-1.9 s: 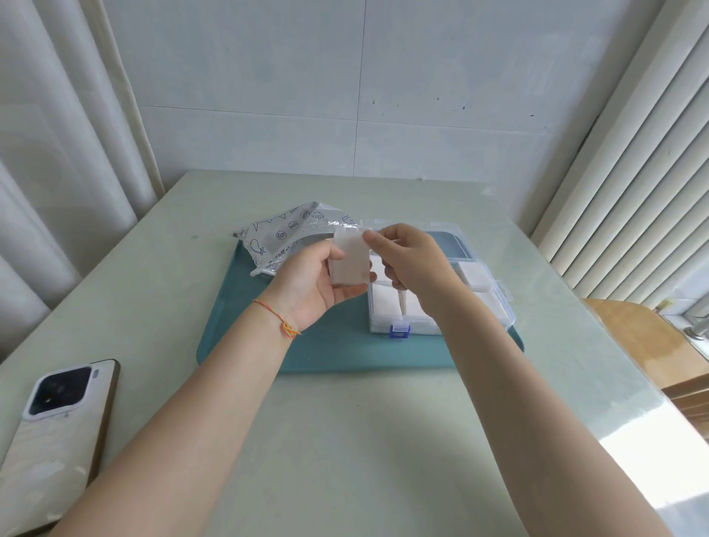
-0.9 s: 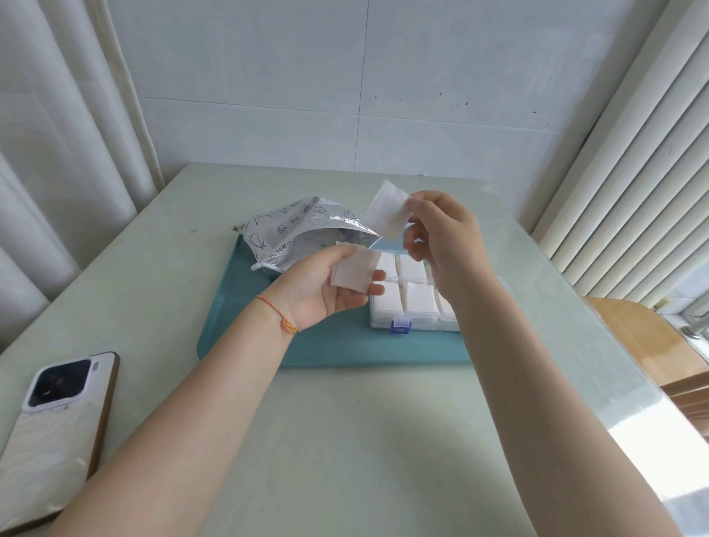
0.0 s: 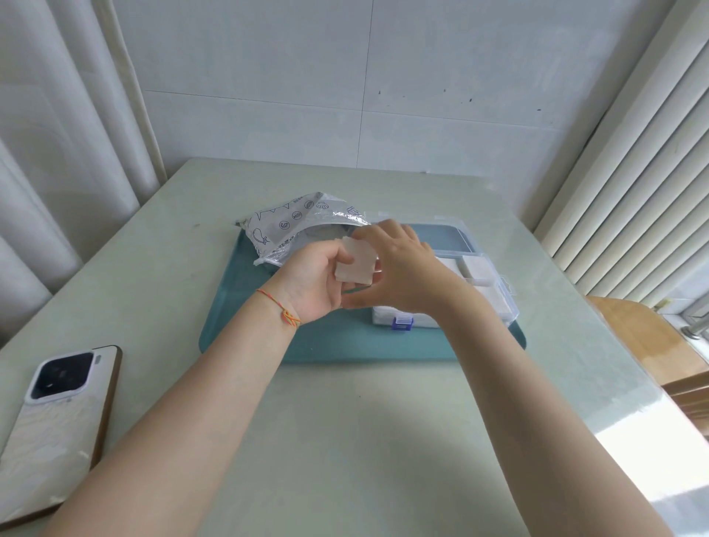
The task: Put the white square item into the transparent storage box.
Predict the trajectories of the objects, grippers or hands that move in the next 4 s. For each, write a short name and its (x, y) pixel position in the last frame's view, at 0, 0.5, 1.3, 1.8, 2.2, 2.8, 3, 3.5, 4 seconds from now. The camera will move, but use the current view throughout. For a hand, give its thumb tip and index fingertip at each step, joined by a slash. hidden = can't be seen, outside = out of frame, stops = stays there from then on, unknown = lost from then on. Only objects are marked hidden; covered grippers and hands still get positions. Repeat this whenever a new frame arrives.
stack of white square pads: (356, 261) (353, 238) (344, 240) (337, 254) (343, 268) (340, 269) (344, 275) (346, 267) (408, 257)
left hand: (354, 262)/(375, 246) (350, 239)/(365, 231) (330, 215)/(370, 234) (310, 205)/(369, 230) (345, 207)/(381, 244) (337, 210)/(379, 244) (348, 215)/(378, 254) (343, 213)/(382, 240) (411, 195)/(459, 253)
right hand: (340, 299)/(351, 239) (346, 253)/(366, 218) (343, 271)/(361, 219) (333, 268)/(349, 229) (353, 244)/(343, 226) (352, 250)/(361, 250) (351, 256)/(360, 255) (335, 291)/(336, 235) (417, 245)/(422, 246)

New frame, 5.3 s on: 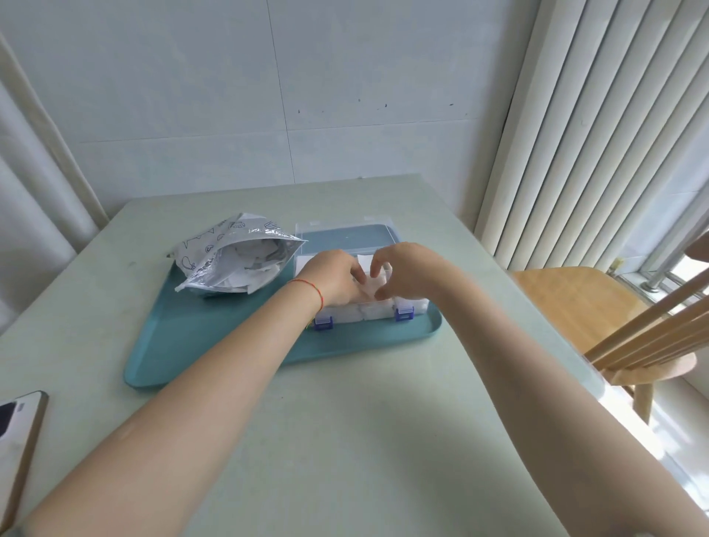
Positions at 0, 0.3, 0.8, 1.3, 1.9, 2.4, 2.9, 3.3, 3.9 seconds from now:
stack of white square pads: hidden hidden hidden hidden (266, 246) (268, 254) (259, 281) (261, 287) (222, 304)
silver printed foil bag: (235, 255) (235, 255) (248, 244) (245, 248) (231, 248) (226, 254) stops
left hand: (378, 294)/(367, 282) (370, 291)/(365, 289) (214, 270)/(226, 261) (208, 271)/(218, 255) (218, 267)/(229, 265) (242, 270)/(240, 268) (240, 284)/(262, 271) (251, 285)/(263, 275) (218, 306)/(219, 304)
right hand: (379, 292)/(375, 275) (376, 297)/(381, 282) (271, 291)/(251, 262) (276, 262)/(270, 263) (274, 240)/(276, 247) (292, 236)/(290, 244) (262, 271)/(271, 272) (255, 273)/(266, 270) (258, 310)/(266, 303)

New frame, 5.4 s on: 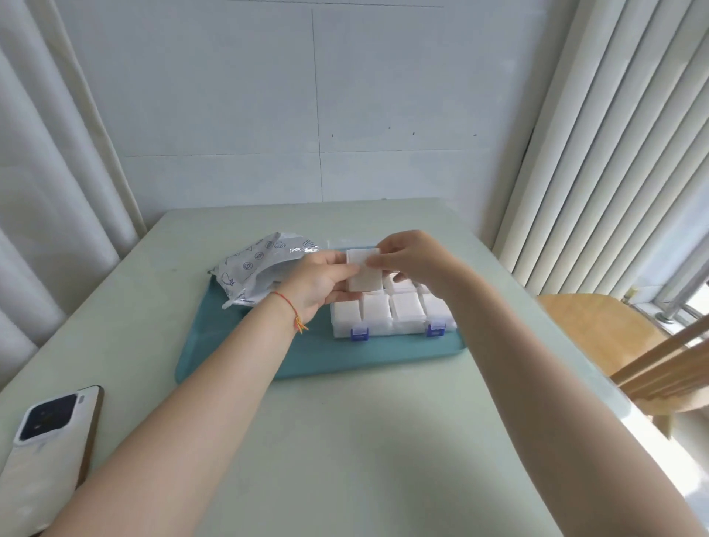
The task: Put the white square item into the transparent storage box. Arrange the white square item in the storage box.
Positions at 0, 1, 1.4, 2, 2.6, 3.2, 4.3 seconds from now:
stack of white square pads: (364, 270) (399, 283) (401, 283) hidden hidden hidden hidden
silver printed foil bag: (266, 267) (266, 267) (266, 267) (283, 268) (254, 242) (289, 276) (248, 262)
left hand: (361, 266)/(366, 263) (397, 276)/(396, 274) (395, 280)/(394, 282) (269, 270)/(247, 245) (183, 221)/(184, 221) (233, 234)/(224, 249) (140, 233)/(152, 237)
right hand: (370, 261)/(376, 261) (406, 276)/(405, 275) (409, 284)/(411, 277) (324, 266)/(345, 271) (296, 226)/(309, 216) (251, 191)/(251, 203) (300, 188)/(306, 192)

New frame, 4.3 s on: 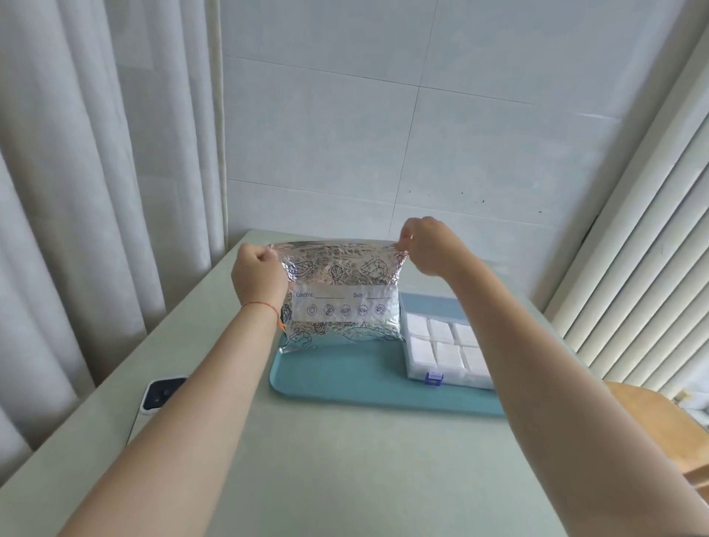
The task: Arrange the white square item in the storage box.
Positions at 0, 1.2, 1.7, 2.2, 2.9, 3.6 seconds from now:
silver printed foil bag: (340, 292) (350, 276) stops
left hand: (264, 252)/(272, 256) (405, 304)/(397, 318) (422, 294)/(412, 302) (421, 304)/(429, 318) (415, 365)/(403, 344) (407, 369)/(409, 335)
right hand: (403, 238)/(404, 242) (495, 309)/(494, 313) (501, 312)/(491, 323) (524, 325)/(518, 336) (459, 372)/(482, 365) (474, 372)/(472, 349)

